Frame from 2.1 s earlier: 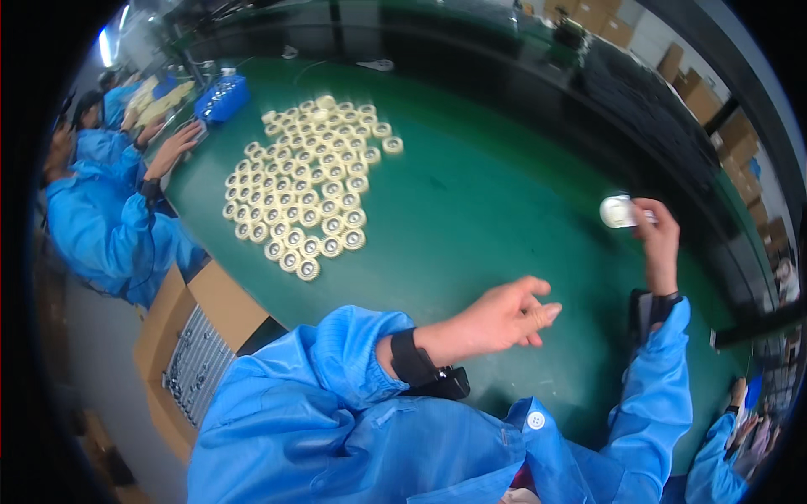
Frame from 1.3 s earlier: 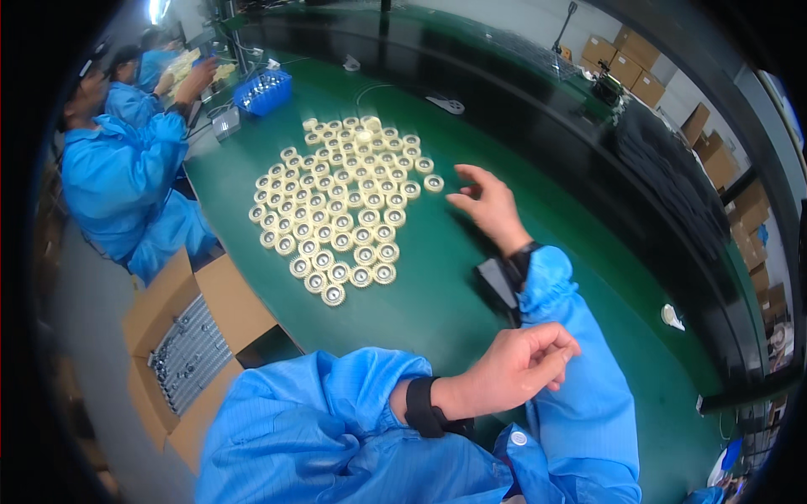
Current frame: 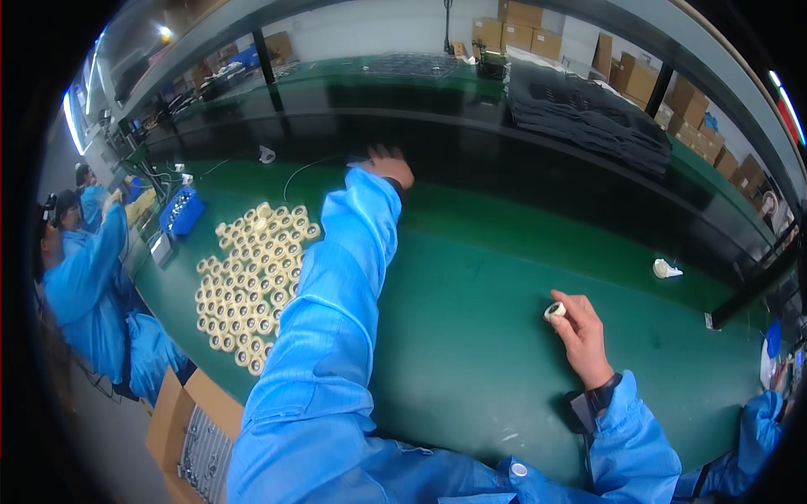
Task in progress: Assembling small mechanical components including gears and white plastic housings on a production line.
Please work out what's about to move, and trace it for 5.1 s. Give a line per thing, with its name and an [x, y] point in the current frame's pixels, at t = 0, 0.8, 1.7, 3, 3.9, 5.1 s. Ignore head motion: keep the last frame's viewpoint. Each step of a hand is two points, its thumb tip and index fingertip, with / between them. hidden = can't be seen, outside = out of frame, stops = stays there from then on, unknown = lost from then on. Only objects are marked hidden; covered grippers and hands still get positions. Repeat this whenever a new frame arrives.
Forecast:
white plastic housing with wire: [363, 160] [627, 340] [562, 440] [483, 252] [551, 292] [551, 292]
cream plastic gear: [555, 311] [677, 322] [578, 417] [490, 251] [547, 296] [547, 296]
white plastic housing with wire: [266, 154] [266, 154] [266, 154] [266, 154] [266, 154] [364, 310]
cream plastic gear: [313, 231] [313, 231] [313, 231] [313, 231] [310, 231] [377, 361]
left hand: [401, 170]/[392, 147] [596, 230]/[632, 256] [561, 331]/[580, 336] [461, 353]/[474, 353] [433, 398]/[440, 396] [381, 300]/[415, 288]
right hand: [554, 318]/[556, 297] [654, 298]/[666, 257] [585, 366]/[586, 325] [565, 220]/[534, 213] [325, 239]/[330, 221] [418, 366]/[405, 330]

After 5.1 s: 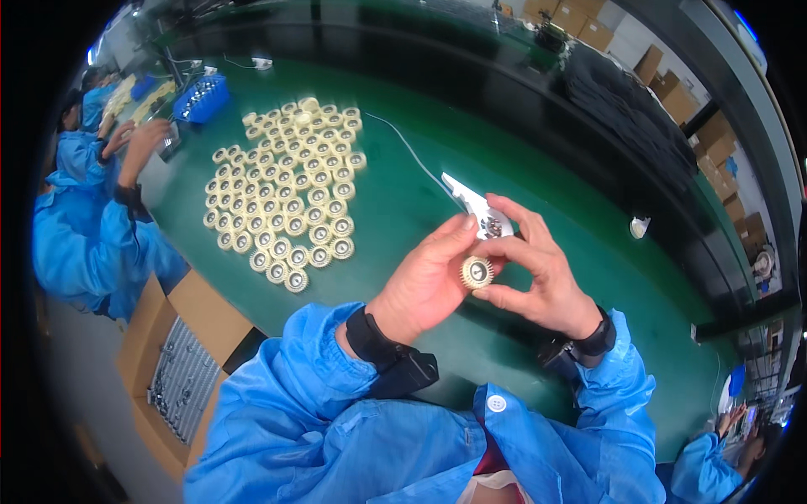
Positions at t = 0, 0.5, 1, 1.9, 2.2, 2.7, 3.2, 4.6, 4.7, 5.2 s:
white plastic housing with wire: [483, 214] [488, 242] [486, 245] [499, 253] [502, 254] [501, 256] [499, 262] [639, 241] stops
cream plastic gear: [477, 272] [526, 253] [565, 242] [515, 262] [514, 269] [518, 261] [511, 267] [639, 248] stops
white plastic housing with wire: [261, 63] [261, 63] [261, 63] [261, 63] [261, 63] [261, 63] [261, 63] [261, 63] [261, 63] [404, 79]
left hand: [467, 214]/[496, 211] [459, 219]/[502, 231] [462, 225]/[500, 228] [490, 247]/[512, 242] [496, 257]/[512, 249] [486, 244]/[515, 244] [487, 243]/[510, 247] [529, 310]/[537, 302] [528, 332]/[539, 315] [494, 280]/[507, 257]
right hand: [484, 291]/[482, 251] [527, 271]/[531, 239] [556, 265]/[559, 215] [511, 286]/[516, 252] [509, 291]/[521, 259] [513, 283]/[520, 248] [506, 290]/[513, 257] [440, 141]/[450, 116] [400, 115]/[417, 86] [457, 103]/[462, 89]

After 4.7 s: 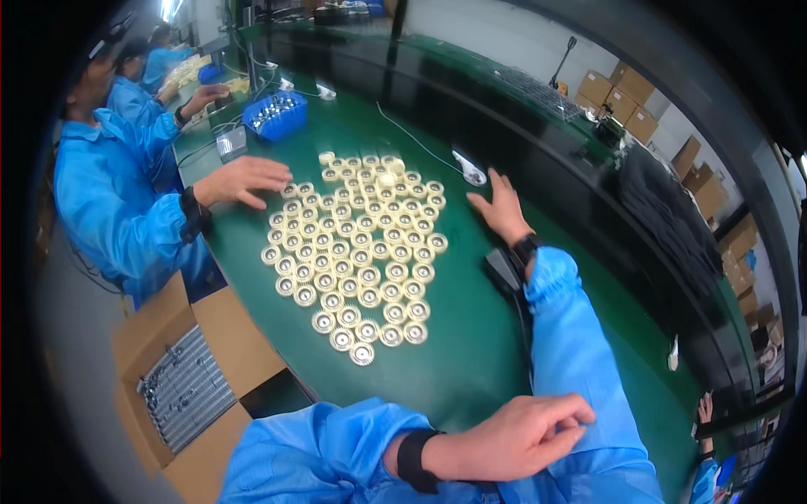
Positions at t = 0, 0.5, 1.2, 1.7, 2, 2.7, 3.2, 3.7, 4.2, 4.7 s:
white plastic housing with wire: [470, 170] [517, 184] [567, 447] [549, 484] [565, 461] [627, 415] [605, 408] [590, 406] [583, 405] [575, 409]
cream plastic gear: [436, 243] [436, 243] [436, 243] [433, 241] [493, 263] [622, 376] [608, 388] [583, 386] [583, 385] [576, 396]
left hand: [579, 437]/[588, 422] [562, 393]/[573, 372] [579, 381]/[600, 386] [569, 474]/[600, 460] [578, 432]/[606, 421] [562, 351]/[593, 350] [567, 369]/[580, 354] [567, 375]/[578, 361] [571, 379]/[575, 367] [573, 388]/[581, 377]
right hand: [471, 196]/[492, 169] [535, 202]/[539, 186] [618, 407]/[619, 355] [441, 253]/[438, 226] [489, 270]/[492, 254] [620, 373]/[615, 351] [606, 396]/[612, 349] [578, 398]/[585, 367] [584, 395]/[586, 369] [574, 413]/[587, 388]

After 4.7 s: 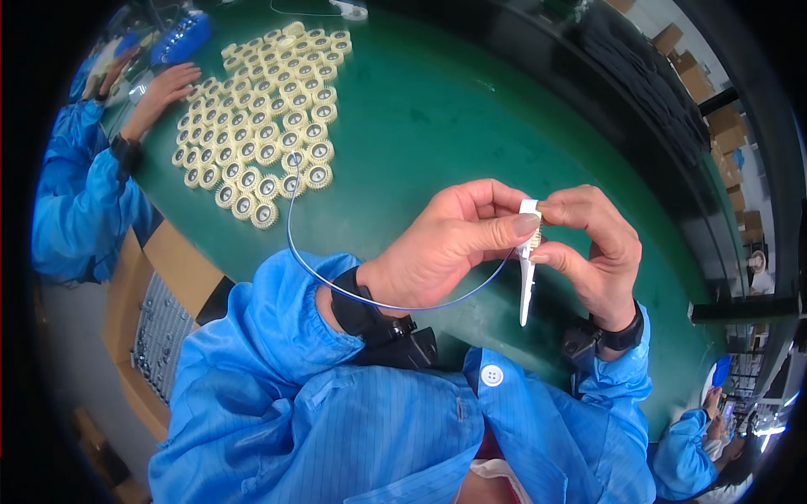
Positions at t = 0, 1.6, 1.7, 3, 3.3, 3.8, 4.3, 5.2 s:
white plastic housing with wire: [527, 242] [678, 214] stops
cream plastic gear: [533, 231] [675, 210] stops
white plastic housing with wire: [351, 10] [426, 27] [426, 21] [458, 356] [489, 259] [611, 138] [533, 183] [610, 133]
cream plastic gear: [324, 113] [324, 113] [324, 113] [301, 108] [396, 99] [587, 161] [543, 194] [611, 126]
left hand: [523, 214]/[537, 205] [517, 212]/[532, 201] [517, 208]/[532, 198] [523, 348]/[599, 302] [533, 252]/[589, 215] [495, 175]/[527, 142] [504, 194]/[519, 165] [525, 203]/[529, 175]
right hand: [534, 255]/[546, 218] [427, 43]/[436, 30] [431, 39]/[439, 25] [357, 129]/[328, 109] [425, 125]/[418, 103] [581, 192]/[575, 140] [535, 229]/[542, 177] [604, 141]/[593, 120]

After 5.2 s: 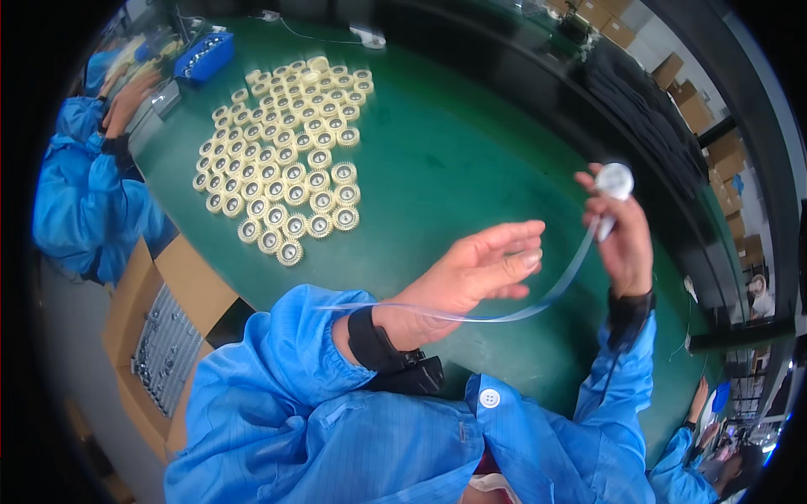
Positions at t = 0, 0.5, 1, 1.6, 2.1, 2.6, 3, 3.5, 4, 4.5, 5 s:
white plastic housing with wire: [613, 188] [632, 192] [623, 186] stops
cream plastic gear: [614, 180] [631, 188] [620, 181] stops
white plastic housing with wire: [369, 38] [369, 38] [369, 38] [369, 38] [441, 66] [501, 148] [589, 290] [564, 288] [579, 284] [547, 288] [523, 259]
cream plastic gear: [348, 137] [348, 137] [348, 137] [456, 98] [437, 83] [544, 240] [599, 338] [575, 278] [568, 276] [546, 288] [524, 268]
left hand: [534, 257]/[537, 227] [535, 282]/[542, 277] [541, 277]/[550, 273] [520, 242]/[535, 234] [525, 275]/[542, 259] [478, 207]/[529, 244] [516, 226]/[557, 254] [520, 247]/[542, 229] [539, 292]/[549, 234] [528, 297]/[542, 256] [523, 267]/[523, 218]
right hand: [607, 192]/[598, 170] [628, 202]/[641, 184] [417, 140]/[424, 115] [470, 107]/[469, 95] [437, 91]/[448, 84] [552, 277]/[545, 220] [573, 348]/[573, 304] [549, 292]/[553, 241] [545, 294]/[552, 254] [525, 304]/[544, 271] [493, 287]/[527, 215]

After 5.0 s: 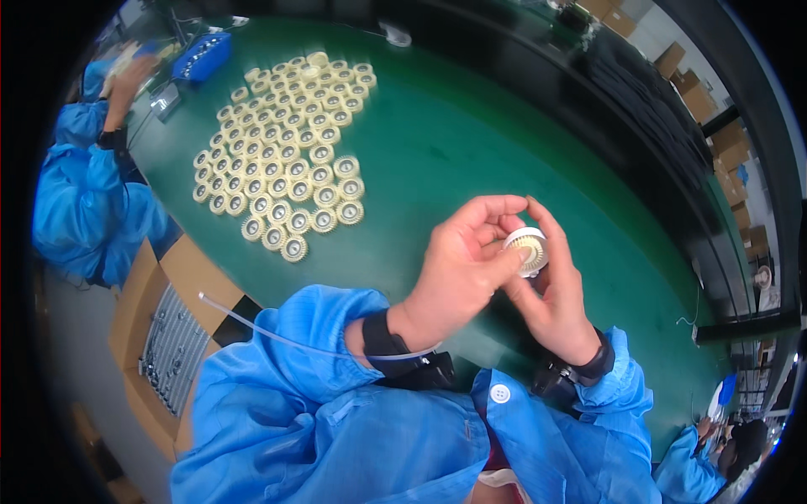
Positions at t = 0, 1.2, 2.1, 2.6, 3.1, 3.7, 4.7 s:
white plastic housing with wire: [525, 244] [614, 182] stops
cream plastic gear: [527, 255] [608, 181] stops
white plastic housing with wire: [396, 35] [396, 35] [488, 286] [446, 332] [480, 214] [499, 229] [504, 232]
cream plastic gear: [345, 166] [345, 166] [345, 166] [349, 164] [473, 158] [546, 224] [520, 217]
left hand: [527, 254]/[527, 205] [537, 284]/[551, 256] [509, 214]/[557, 233] [525, 352]/[588, 294] [474, 197]/[523, 176] [481, 212]/[511, 185] [492, 219]/[510, 188]
right hand: [497, 276]/[531, 203] [458, 77]/[476, 46] [554, 290]/[511, 253] [389, 176]/[352, 156] [483, 176]/[471, 138] [539, 242]/[551, 178] [534, 238]/[523, 197]

